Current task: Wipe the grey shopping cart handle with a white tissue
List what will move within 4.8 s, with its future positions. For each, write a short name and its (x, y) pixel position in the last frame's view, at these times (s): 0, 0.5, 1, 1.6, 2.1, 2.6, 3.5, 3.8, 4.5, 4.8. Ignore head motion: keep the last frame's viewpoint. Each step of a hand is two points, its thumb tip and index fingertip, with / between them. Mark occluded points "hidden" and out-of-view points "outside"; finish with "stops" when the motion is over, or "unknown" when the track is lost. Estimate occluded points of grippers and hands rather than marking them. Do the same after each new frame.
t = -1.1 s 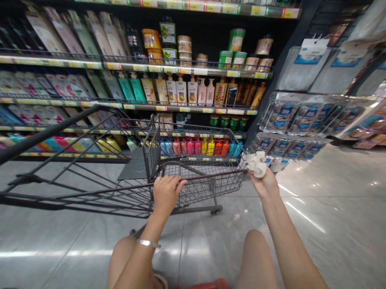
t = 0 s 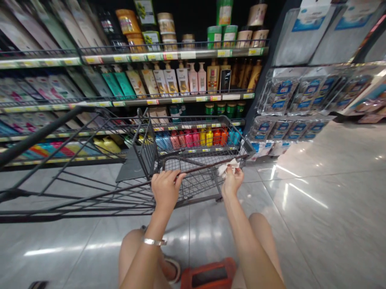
grey shopping cart: (148, 165) (156, 168) (161, 168) (161, 167) (160, 168) (161, 168) (168, 163) (167, 164) (160, 167) (159, 168)
crumpled white tissue: (228, 168) (218, 181) (223, 169) (220, 170) (219, 181) (225, 165) (224, 174) (224, 177) (225, 169) (220, 172)
left hand: (185, 173)/(180, 174) (194, 173)/(188, 173) (199, 172)/(192, 172) (196, 173)/(190, 173) (197, 172)/(190, 173) (197, 172)/(190, 173) (196, 172)/(189, 173) (197, 172)/(190, 173) (193, 178)/(191, 170) (175, 185)/(172, 177)
right hand: (228, 167)/(233, 166) (219, 173)/(221, 178) (223, 168)/(224, 169) (218, 173)/(218, 168) (220, 180)/(221, 180) (227, 162)/(226, 162) unknown

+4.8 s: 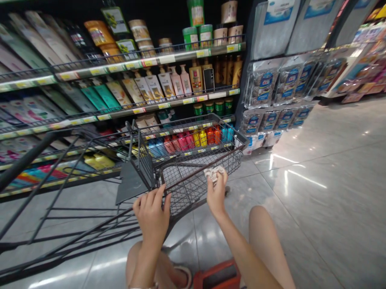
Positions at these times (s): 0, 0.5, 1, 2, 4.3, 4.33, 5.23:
grey shopping cart: (150, 179) (149, 179) (152, 177) (148, 182) (155, 180) (156, 180) (160, 183)
crumpled white tissue: (213, 173) (206, 178) (210, 178) (210, 186) hidden hidden (211, 184)
left hand: (168, 194)/(164, 186) (171, 194)/(167, 185) (175, 192)/(169, 185) (173, 191)/(171, 186) (186, 190)/(182, 182) stops
right hand: (211, 179)/(213, 173) (203, 179)/(205, 171) (210, 181)/(208, 177) (206, 186)/(208, 183) unknown

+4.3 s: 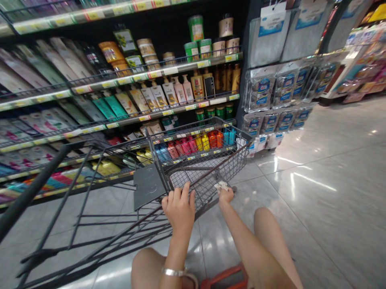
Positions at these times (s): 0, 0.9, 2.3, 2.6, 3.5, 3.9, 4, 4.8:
grey shopping cart: (163, 181) (167, 183) (170, 181) stops
crumpled white tissue: hidden (215, 185) (219, 191) (221, 191) (217, 189) (214, 187) (214, 186) (213, 191)

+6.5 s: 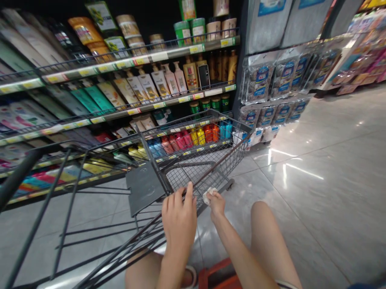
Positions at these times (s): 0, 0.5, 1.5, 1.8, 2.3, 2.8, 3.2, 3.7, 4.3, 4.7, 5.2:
grey shopping cart: (160, 185) (155, 188) (145, 195) (145, 196) (144, 196) (144, 197) (144, 197) (147, 197) (148, 195) (153, 185) (160, 171)
crumpled white tissue: (209, 195) (206, 197) (210, 196) (211, 196) (215, 196) (214, 198) (208, 199) (201, 201) (199, 197) (201, 181) (200, 171)
left hand: (191, 198)/(190, 185) (170, 210)/(167, 206) (175, 209)/(172, 207) (176, 209)/(173, 206) (176, 209)/(173, 207) (177, 206)/(174, 205) (178, 206)/(175, 204) (179, 205)/(176, 204) (181, 203)/(178, 201) (185, 188)/(182, 188) (189, 171)/(185, 172)
right hand: (206, 191)/(208, 194) (203, 194)/(206, 193) (206, 193)/(212, 193) (208, 194)/(213, 193) (212, 195)/(215, 195) (210, 197)/(214, 197) (205, 196)/(210, 196) (198, 196)/(204, 197) (196, 194)/(202, 194) (198, 179)/(203, 179) (199, 167)/(203, 169)

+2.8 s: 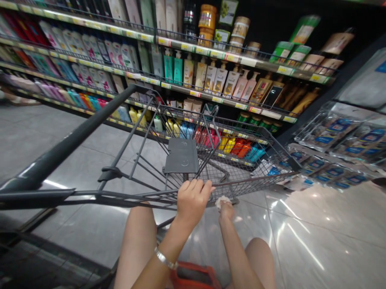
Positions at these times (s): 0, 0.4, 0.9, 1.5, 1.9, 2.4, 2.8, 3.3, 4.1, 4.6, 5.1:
grey shopping cart: (191, 162) (191, 162) (193, 163) (194, 163) (200, 158) (208, 150) (212, 149) (216, 151) stops
crumpled white tissue: (223, 202) (222, 199) (223, 197) (230, 192) (235, 180) (236, 172) (229, 176) (224, 183) (233, 170) stops
left hand: (214, 186)/(209, 184) (215, 186)/(211, 184) (216, 186)/(212, 184) (218, 186)/(213, 183) (225, 177)/(219, 175) (231, 165)/(225, 165) (229, 165)/(227, 158) (215, 164)/(207, 162) (215, 163)/(205, 163) (216, 165)/(206, 165) (217, 166)/(207, 165)
right hand: (220, 200)/(223, 201) (221, 195)/(224, 198) (224, 191)/(226, 195) (230, 187)/(233, 191) (234, 177)/(237, 180) (238, 168)/(238, 172) (231, 175)/(230, 177) (224, 181)/(226, 184) (233, 168)/(233, 168) stops

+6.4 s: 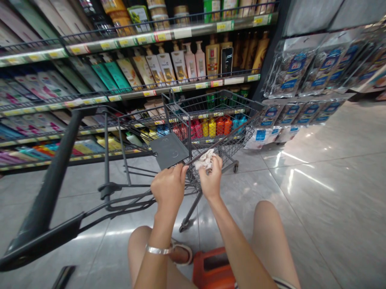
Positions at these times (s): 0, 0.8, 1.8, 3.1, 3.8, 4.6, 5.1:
crumpled white tissue: (205, 160) (215, 156) (207, 159) (210, 157) (205, 166) (204, 163) (210, 158)
right hand: (203, 165)/(206, 156) (217, 151)/(214, 156) (210, 163)/(208, 158) (207, 160)/(209, 154) (208, 168)/(201, 162) (207, 170)/(202, 163) (208, 160)/(210, 154)

